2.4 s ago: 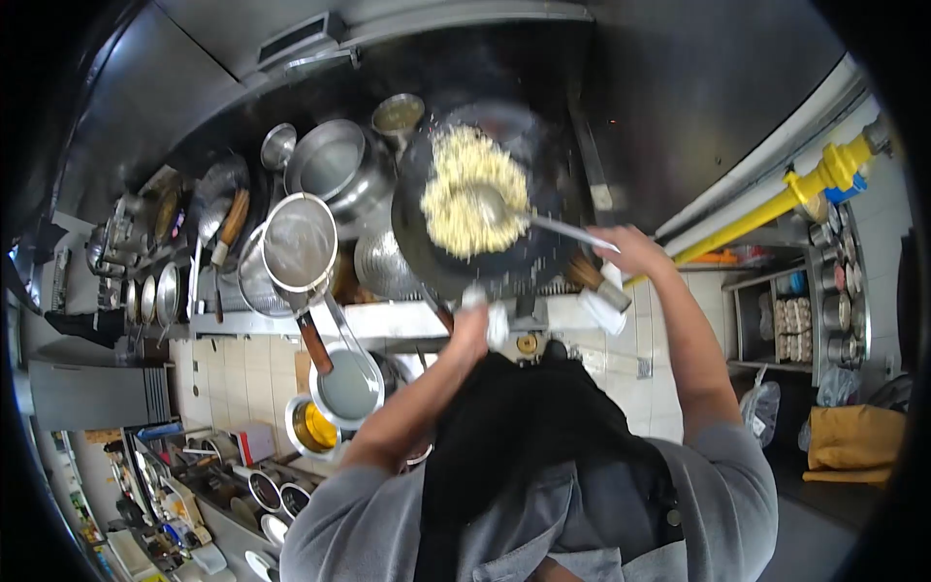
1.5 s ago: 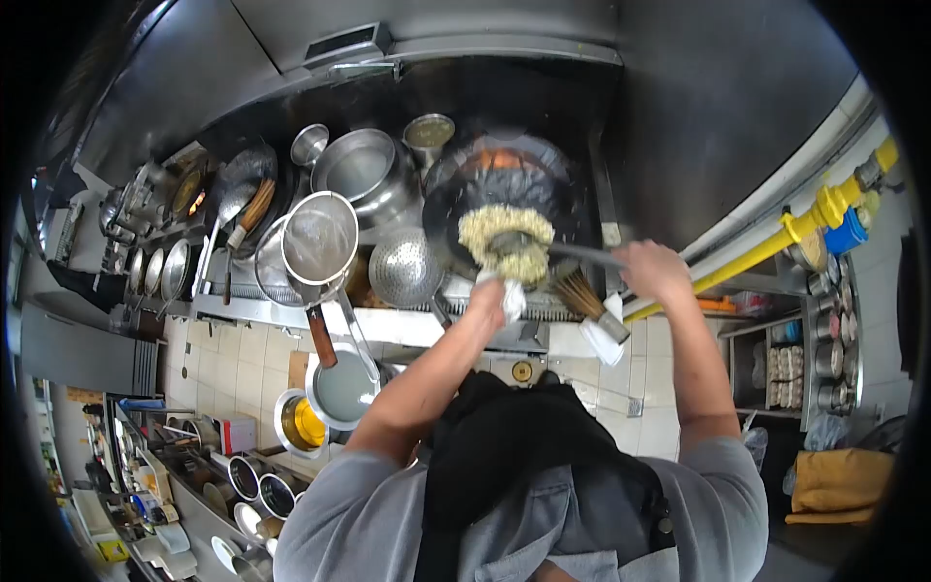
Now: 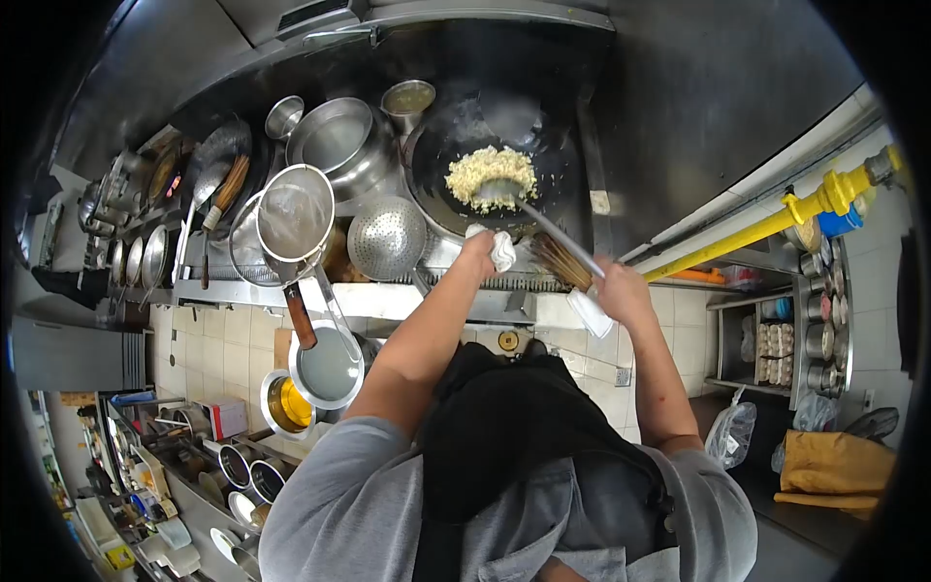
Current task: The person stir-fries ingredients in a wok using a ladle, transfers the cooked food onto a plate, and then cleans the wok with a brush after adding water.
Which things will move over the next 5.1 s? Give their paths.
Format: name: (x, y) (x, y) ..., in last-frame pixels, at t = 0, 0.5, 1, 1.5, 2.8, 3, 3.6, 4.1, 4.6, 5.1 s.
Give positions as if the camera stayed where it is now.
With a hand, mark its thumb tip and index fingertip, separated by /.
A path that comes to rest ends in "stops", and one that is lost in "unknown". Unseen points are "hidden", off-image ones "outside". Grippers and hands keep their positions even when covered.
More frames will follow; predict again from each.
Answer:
black wok: (492, 167) (489, 190) (486, 203) (488, 179) (487, 180) (485, 199) (484, 200) (497, 198) (501, 309) (509, 579)
steel ladle with wooden handle: (541, 221) (548, 230) (540, 241) (542, 239) (527, 256) (512, 265) (571, 269) (532, 305) (619, 394) outside
crumpled white cloth: (499, 247) (506, 264) (500, 284) (495, 272) (502, 274) (505, 280) (500, 252) (506, 305) (555, 421) (609, 550)
fried rice: (490, 175) (487, 209) (477, 194) (484, 181) (480, 181) (474, 206) (493, 198) (473, 184) (468, 302) (453, 534)
left hand: (493, 231)/(500, 230) (493, 244)/(499, 243) (492, 254)/(500, 249) (488, 257)/(493, 256) (495, 274)/(500, 262) (495, 260)/(501, 254) (489, 233)/(496, 228) (501, 296)/(499, 288) (543, 410)/(539, 400) (602, 556)/(586, 553)
right hand: (597, 279)/(598, 259) (602, 267)/(602, 256) (603, 284)/(604, 273) (603, 280)/(603, 258) (590, 300)/(595, 284) (581, 287)/(589, 280) (597, 349)/(599, 332) (549, 303)/(533, 305) (647, 366)/(624, 369) (662, 488)/(637, 485)

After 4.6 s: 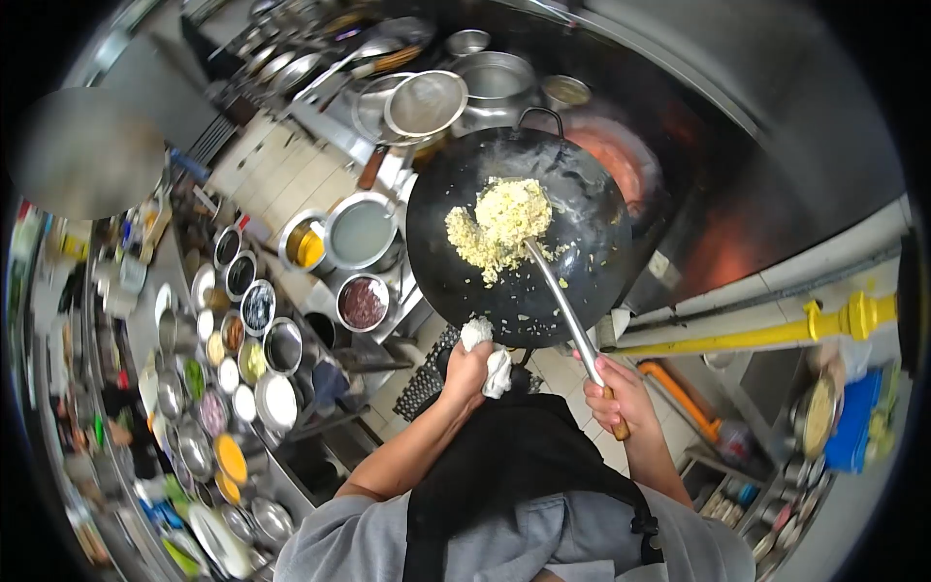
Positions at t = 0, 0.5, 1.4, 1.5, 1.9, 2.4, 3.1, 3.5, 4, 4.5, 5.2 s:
black wok: (518, 237) (336, 457) outside outside outside outside outside outside outside outside outside
steel ladle with wooden handle: (553, 287) (368, 579) outside outside outside outside outside outside outside outside outside
crumpled white cloth: (492, 364) (438, 530) outside outside outside outside outside outside (549, 569) (508, 574) (516, 547)
fried rice: (499, 224) (320, 451) outside outside outside outside outside outside outside outside outside
left hand: (489, 344)/(493, 336) (428, 529)/(418, 514) outside outside outside outside outside outside (550, 578)/(546, 579) outside (519, 558)/(515, 557)
right hand: (599, 364)/(578, 355) (532, 484)/(512, 470) outside outside outside (285, 576)/(283, 571) (347, 575)/(347, 570) outside outside outside (340, 580)/(345, 572)

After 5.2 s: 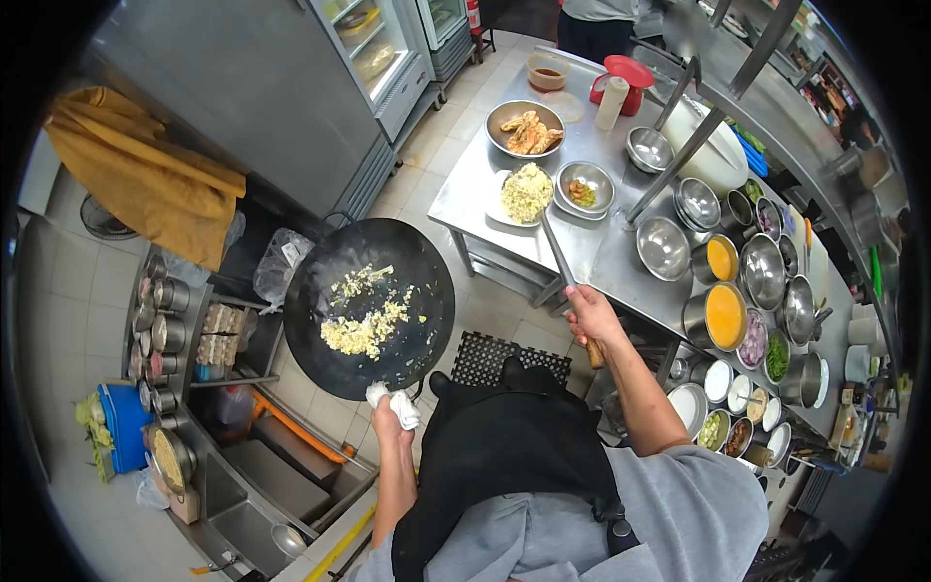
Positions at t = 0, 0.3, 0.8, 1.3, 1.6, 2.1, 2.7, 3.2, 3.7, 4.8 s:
black wok: (370, 308) (371, 315) (364, 319) (337, 306) (306, 287) (315, 304) (325, 345) (322, 335) (312, 318) (291, 326)
steel ladle with wooden handle: (556, 247) (558, 255) (528, 258) (378, 337) (338, 337) (315, 357) (279, 414) (298, 384) (255, 381) (278, 378)
crumpled white cloth: (399, 406) (399, 411) (383, 417) (361, 390) (335, 347) (348, 344) (352, 405) (347, 373) (341, 394) (335, 410)
left hand: (389, 392)/(393, 389) (387, 398)/(392, 396) (373, 401)/(377, 397) (352, 377)/(359, 373) (323, 326)/(327, 332) (338, 337)/(341, 332) (341, 391)/(343, 389) (335, 361)/(337, 357) (347, 396)/(336, 390) (333, 404)/(320, 397)
right hand: (570, 287)/(568, 299) (557, 297)/(562, 300) (536, 314)/(554, 296) (460, 388)/(469, 383) (427, 378)/(439, 378) (396, 383)/(412, 378) (359, 381)/(358, 392) (369, 370)/(375, 377) (322, 356)/(327, 364) (349, 365)/(358, 371)

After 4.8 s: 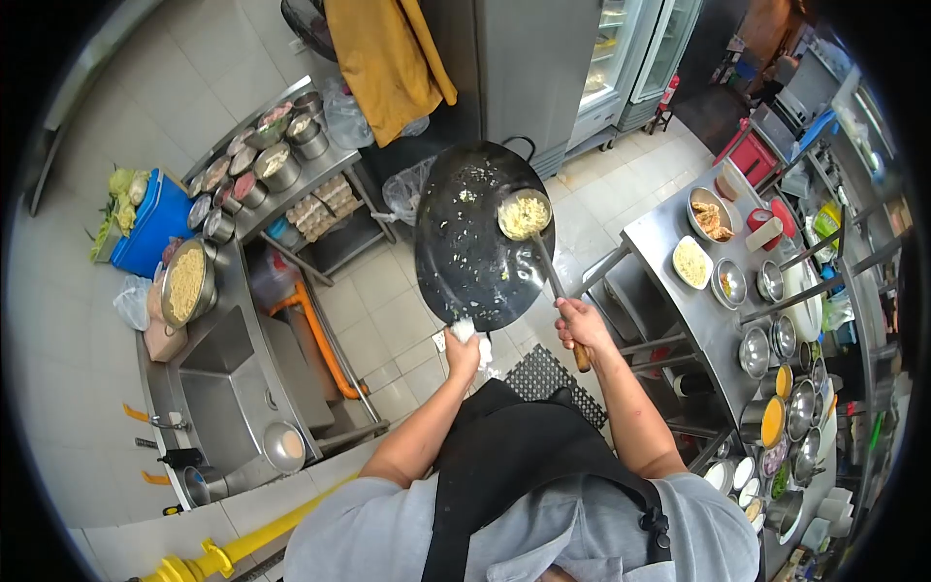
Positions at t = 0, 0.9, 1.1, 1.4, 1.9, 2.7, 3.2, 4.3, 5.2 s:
black wok: (483, 236) (469, 331) (476, 328) (500, 320) (523, 315) (520, 289) (536, 252) outside outside
steel ladle with wooden handle: (547, 265) (707, 304) (741, 305) (738, 313) (737, 311) (701, 300) (716, 293) outside outside
crumpled white cloth: (470, 338) (464, 379) (476, 377) (499, 374) (518, 368) (496, 333) (503, 305) outside outside
fried rice: (692, 263) (670, 235) (717, 247) (713, 265) (718, 263) (709, 256) (709, 256) hidden hidden
left hand: (473, 331)/(461, 317) (460, 362)/(469, 362) (471, 361)/(480, 360) (494, 358)/(502, 358) (514, 351)/(522, 352) (497, 317)/(504, 319) (504, 288)/(510, 290) outside outside
right hand: (559, 301)/(557, 310) (716, 361)/(702, 354) (742, 348)/(730, 344) (740, 346)/(729, 348) (737, 341)/(729, 344) (671, 345)/(688, 340) (684, 348)/(699, 342) outside outside

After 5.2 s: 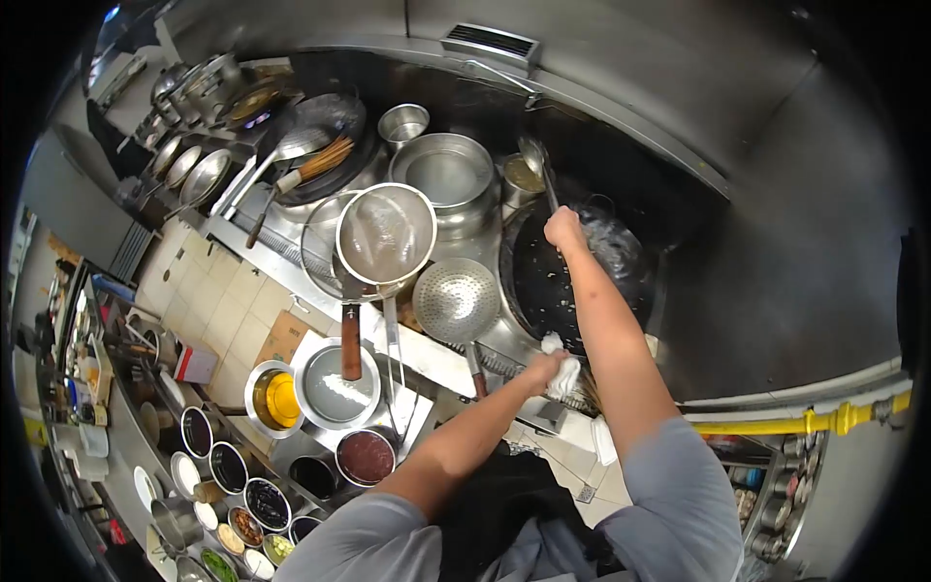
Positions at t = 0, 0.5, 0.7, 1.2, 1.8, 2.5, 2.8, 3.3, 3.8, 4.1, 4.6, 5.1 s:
steel ladle with wooden handle: (548, 186) (539, 183) (532, 183) (455, 195) (555, 225) (652, 368) (575, 267) (448, 194) (509, 179) (518, 173) (483, 302) (451, 320)
crumpled white cloth: (561, 370) (453, 417) (428, 384) (420, 421) (458, 452) (486, 463) (458, 446) (414, 434) (426, 432) (443, 447) (442, 441) (452, 419)
left hand: (563, 352)/(560, 360) (458, 408)/(460, 396) (435, 395)/(423, 375) (424, 424)/(415, 406) (461, 442)/(469, 441) (488, 461)/(494, 460) (465, 443)/(468, 439) (420, 431)/(422, 424) (435, 429)/(434, 422) (449, 440)/(450, 434) (447, 440)/(447, 432) (450, 403)/(461, 406)
right hand: (551, 223)/(556, 222) (535, 183)/(541, 186) (539, 206)/(543, 208) (462, 212)/(464, 222) (583, 268)/(574, 275) (654, 439)/(659, 428) (583, 345)/(589, 335) (453, 205)/(458, 208) (530, 193)/(515, 195) (538, 205)/(533, 215) (505, 364)/(511, 340) (503, 374)/(503, 369)

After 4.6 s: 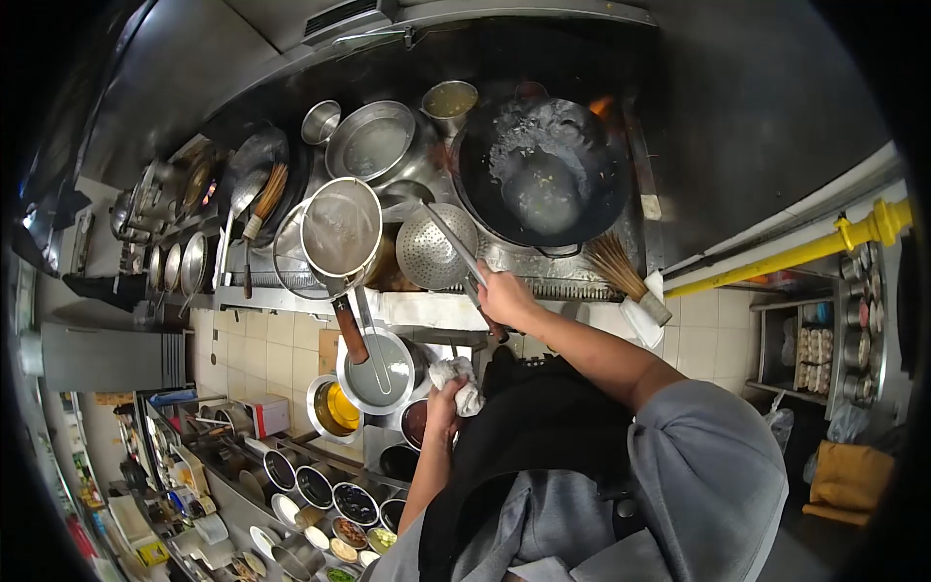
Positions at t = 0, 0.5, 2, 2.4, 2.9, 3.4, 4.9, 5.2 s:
black wok: (541, 172) (541, 172) (538, 169) (541, 168) (541, 172) (543, 171) (569, 197) (561, 228)
steel ladle with wooden handle: (451, 237) (439, 264) stops
crumpled white cloth: (460, 384) (463, 359) (548, 263) (548, 258) (550, 263) (549, 257) (539, 290) (538, 331)
bamboo wok brush: (627, 278) (627, 278) (515, 194) (510, 191) (553, 224) (605, 212) (608, 179) (559, 242)
left hand: (462, 381)/(462, 373) (455, 345)/(466, 344) (544, 246)/(552, 248) (547, 247)/(541, 244) (549, 247)/(556, 250) (546, 243)/(551, 245) (550, 302)/(528, 290) (547, 338)/(521, 318)
right hand: (482, 286)/(481, 261) (491, 296)/(490, 291) (546, 192)/(543, 184) (533, 198)/(535, 177) (580, 222)/(575, 212) (630, 191)/(628, 187) (631, 223)/(637, 205) (590, 281)/(605, 242)

